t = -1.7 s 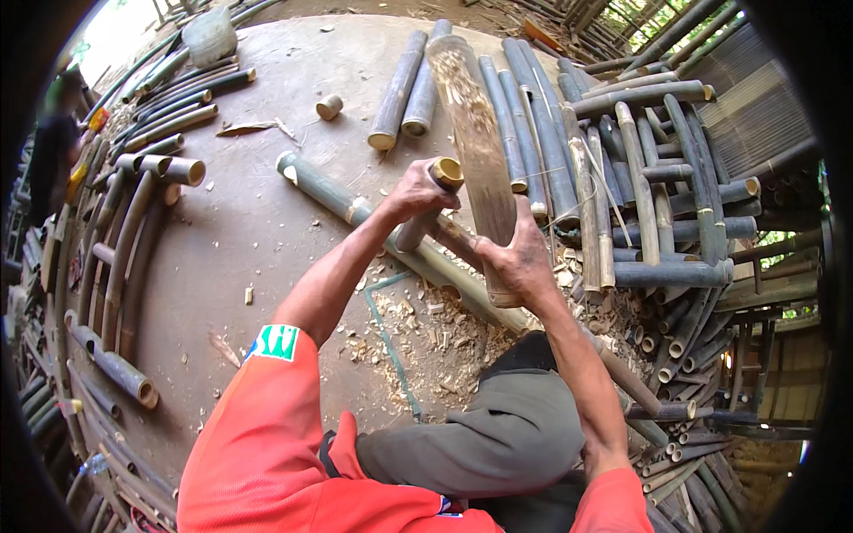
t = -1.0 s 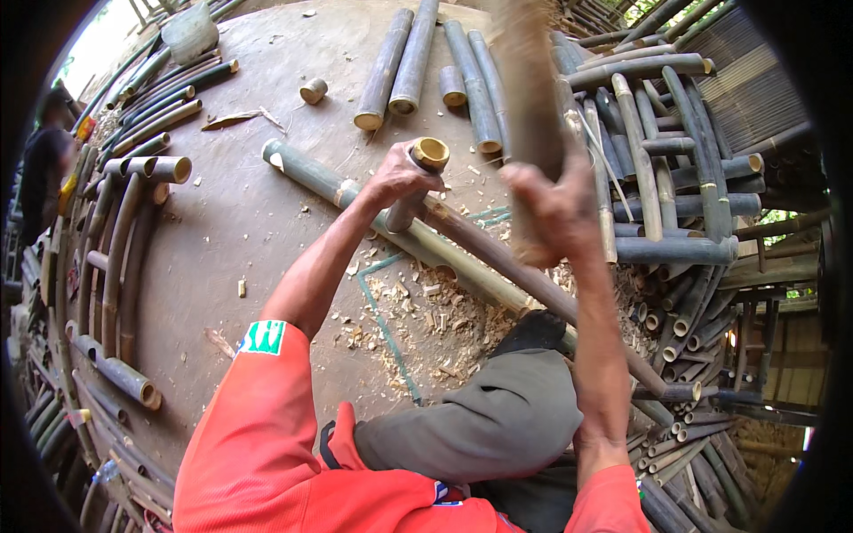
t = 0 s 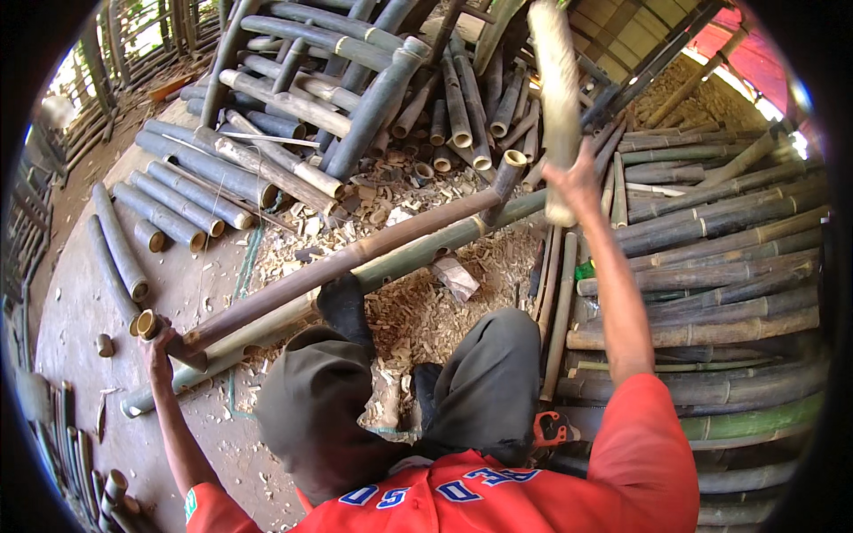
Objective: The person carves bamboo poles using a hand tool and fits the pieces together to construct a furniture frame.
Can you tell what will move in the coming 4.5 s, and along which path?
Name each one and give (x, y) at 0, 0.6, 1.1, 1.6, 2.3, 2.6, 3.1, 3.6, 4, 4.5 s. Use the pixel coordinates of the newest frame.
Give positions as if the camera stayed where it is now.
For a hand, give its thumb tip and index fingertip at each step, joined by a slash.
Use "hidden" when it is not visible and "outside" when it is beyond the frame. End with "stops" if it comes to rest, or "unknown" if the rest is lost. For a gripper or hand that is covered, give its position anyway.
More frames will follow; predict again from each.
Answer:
wooden club mallet: (558, 107) (534, 171) (507, 294) (491, 299) (492, 307) (493, 302) (492, 309) (493, 301) (492, 299) (504, 292)
long dark bamboo pole: hidden (457, 100) (457, 100) (457, 100) (457, 100) (458, 101) (463, 100) (490, 65) (487, 72) (457, 109)
left hand: (170, 333)/(162, 320) (168, 335)/(162, 321) (167, 331)/(158, 311) (284, 196)/(280, 166) (455, 127)/(446, 141) (456, 121)/(440, 136) (460, 133)/(443, 138) (474, 102)/(472, 78) (458, 106)/(473, 84) (378, 207)/(397, 177)
right hand: (542, 170)/(565, 146) (534, 219)/(556, 196) (479, 353)/(509, 346) (464, 323)/(496, 314) (473, 331)/(495, 327) (474, 328)/(495, 325) (473, 333)/(496, 328) (471, 326)/(496, 320) (471, 323)/(496, 318) (485, 303)/(511, 298)

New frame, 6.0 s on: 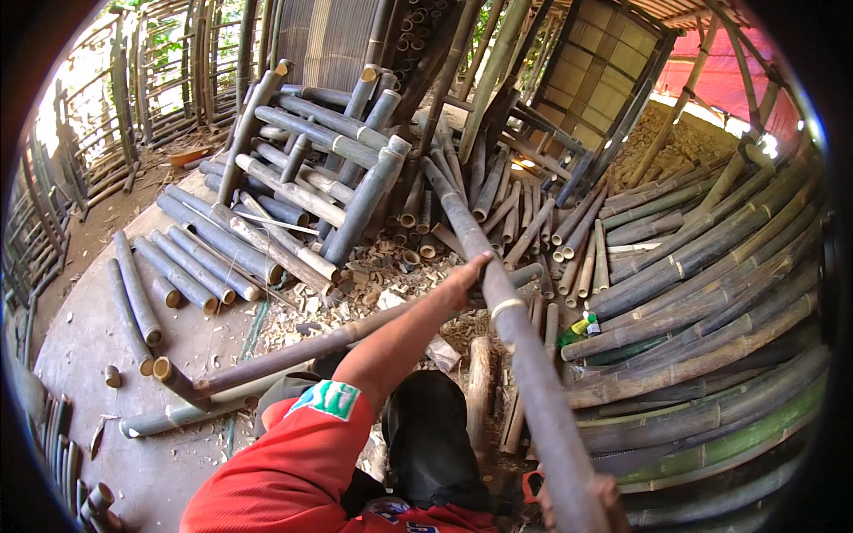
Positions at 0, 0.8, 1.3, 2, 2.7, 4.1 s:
long dark bamboo pole: (496, 286) (553, 177) (358, 174) (251, 280) (249, 300) (328, 283)
left hand: (481, 251)/(478, 271) (521, 85)/(537, 93) (236, 96)/(261, 96) (280, 258)/(291, 262) (282, 276)/(297, 281) (262, 307)/(255, 281)
right hand: (604, 467)/(552, 469) (535, 474)/(563, 448) (581, 354)/(591, 342) (424, 228)/(415, 233) (413, 234)/(409, 241) (428, 290)/(431, 286)

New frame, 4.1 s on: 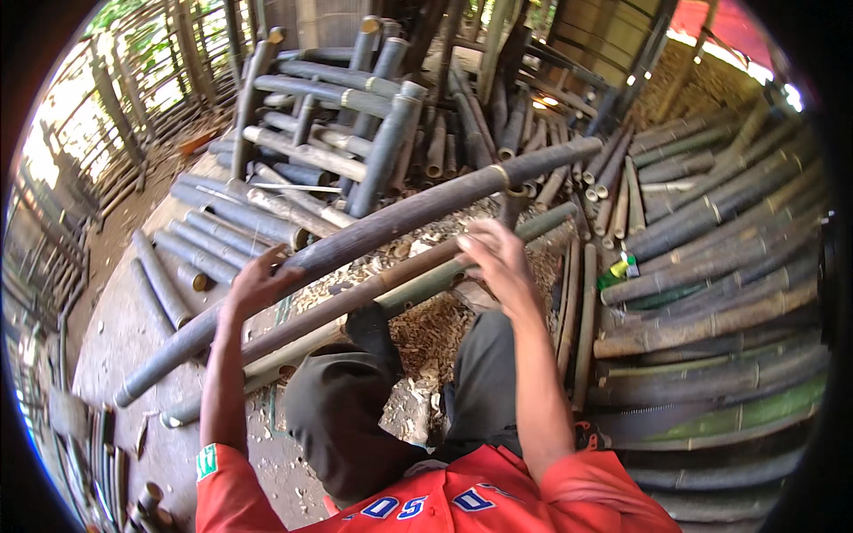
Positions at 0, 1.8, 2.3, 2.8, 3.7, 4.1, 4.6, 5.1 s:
wooden club mallet: hidden (529, 238) (513, 302) (494, 305) (541, 216) (537, 273) (543, 244) (547, 131)
long dark bamboo pole: (360, 237) (414, 192) (410, 194) (385, 209) (385, 212) (388, 207) (388, 211) (381, 216)
left hand: (292, 271)/(281, 246) (345, 250)/(333, 223) (346, 246)/(337, 217) stops
right hand: (470, 236)/(472, 231) (524, 265)/(532, 235) (506, 351)/(523, 321) (498, 405)/(515, 388) (559, 253)/(564, 222) (525, 315)/(545, 295) (512, 280)/(531, 277) (569, 159)/(570, 130)

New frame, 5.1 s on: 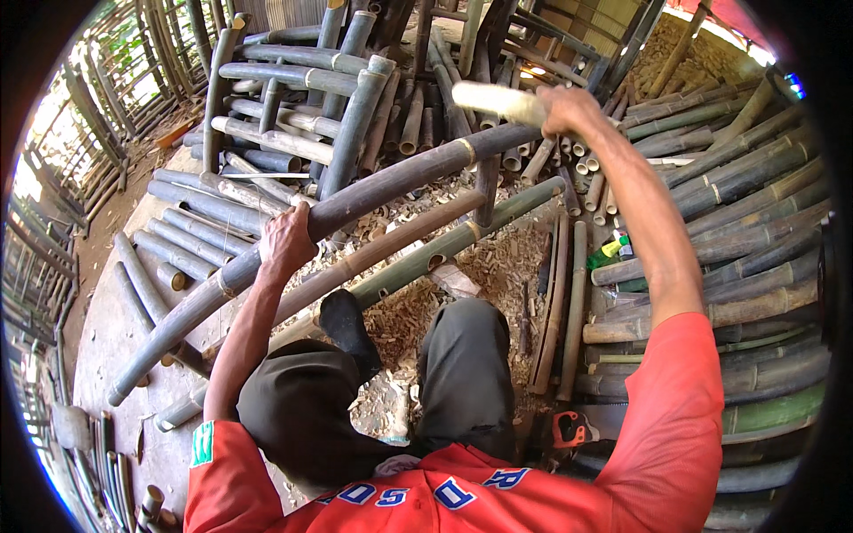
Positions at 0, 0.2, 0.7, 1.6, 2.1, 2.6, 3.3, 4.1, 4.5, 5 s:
wooden club mallet: (513, 104) (516, 76) (517, 66) (502, 108) (389, 149) (210, 279) (525, 198) hidden hidden hidden
bamboo frame with two short posts: (360, 261) (360, 261) (360, 261) (360, 261) (360, 261) (360, 261) (360, 261) (372, 238) (371, 249) (394, 284)
long dark bamboo pole: (344, 207) (341, 209) (337, 216) (337, 218) (263, 261) (269, 265) (292, 250) (370, 213) (358, 234) (365, 276)
left hand: (308, 240)/(303, 215) (309, 237)/(305, 217) (305, 238)/(303, 224) (309, 233)/(309, 222) (327, 227)/(321, 219) (337, 214)/(326, 203) (315, 231)/(311, 222) (325, 259)/(313, 223) (336, 276)/(319, 242) (233, 337)/(219, 286)
right hand: (547, 133)/(547, 103) (526, 124)/(540, 90) (518, 117)/(533, 86) (520, 145)/(528, 110) (419, 176)/(407, 130) (224, 295)/(209, 249) (526, 247)/(551, 207) (481, 402)/(498, 385) (507, 280)/(518, 262) (378, 255)/(376, 255)

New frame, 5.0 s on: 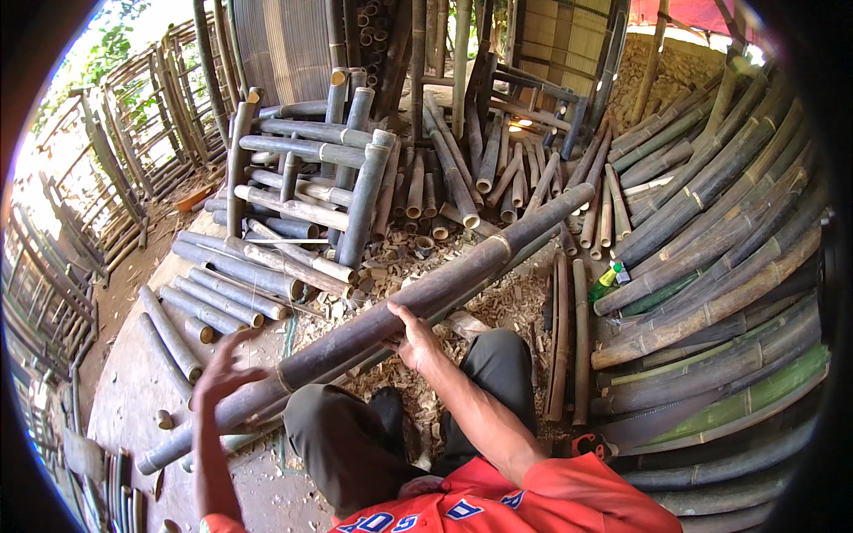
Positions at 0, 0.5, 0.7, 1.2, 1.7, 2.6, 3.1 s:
bamboo frame with two short posts: (407, 340) (384, 346) (377, 357) (362, 305) (390, 277) (406, 222) (396, 235)
long dark bamboo pole: (380, 324) (377, 335) (371, 326) (358, 261) (384, 230) (387, 210) (374, 221)
left hand: (262, 377)/(249, 334) (188, 469)/(169, 444) (193, 489)/(174, 462) (232, 520)/(206, 503) (308, 468)/(293, 455) (357, 368)/(325, 363) (322, 390)/(313, 383)
right hand: (390, 304)/(388, 306) (389, 314)/(390, 311) (387, 307)/(389, 300) (380, 219)/(376, 225) (403, 198)/(396, 203) (360, 264)/(381, 261) (328, 312)/(333, 314)

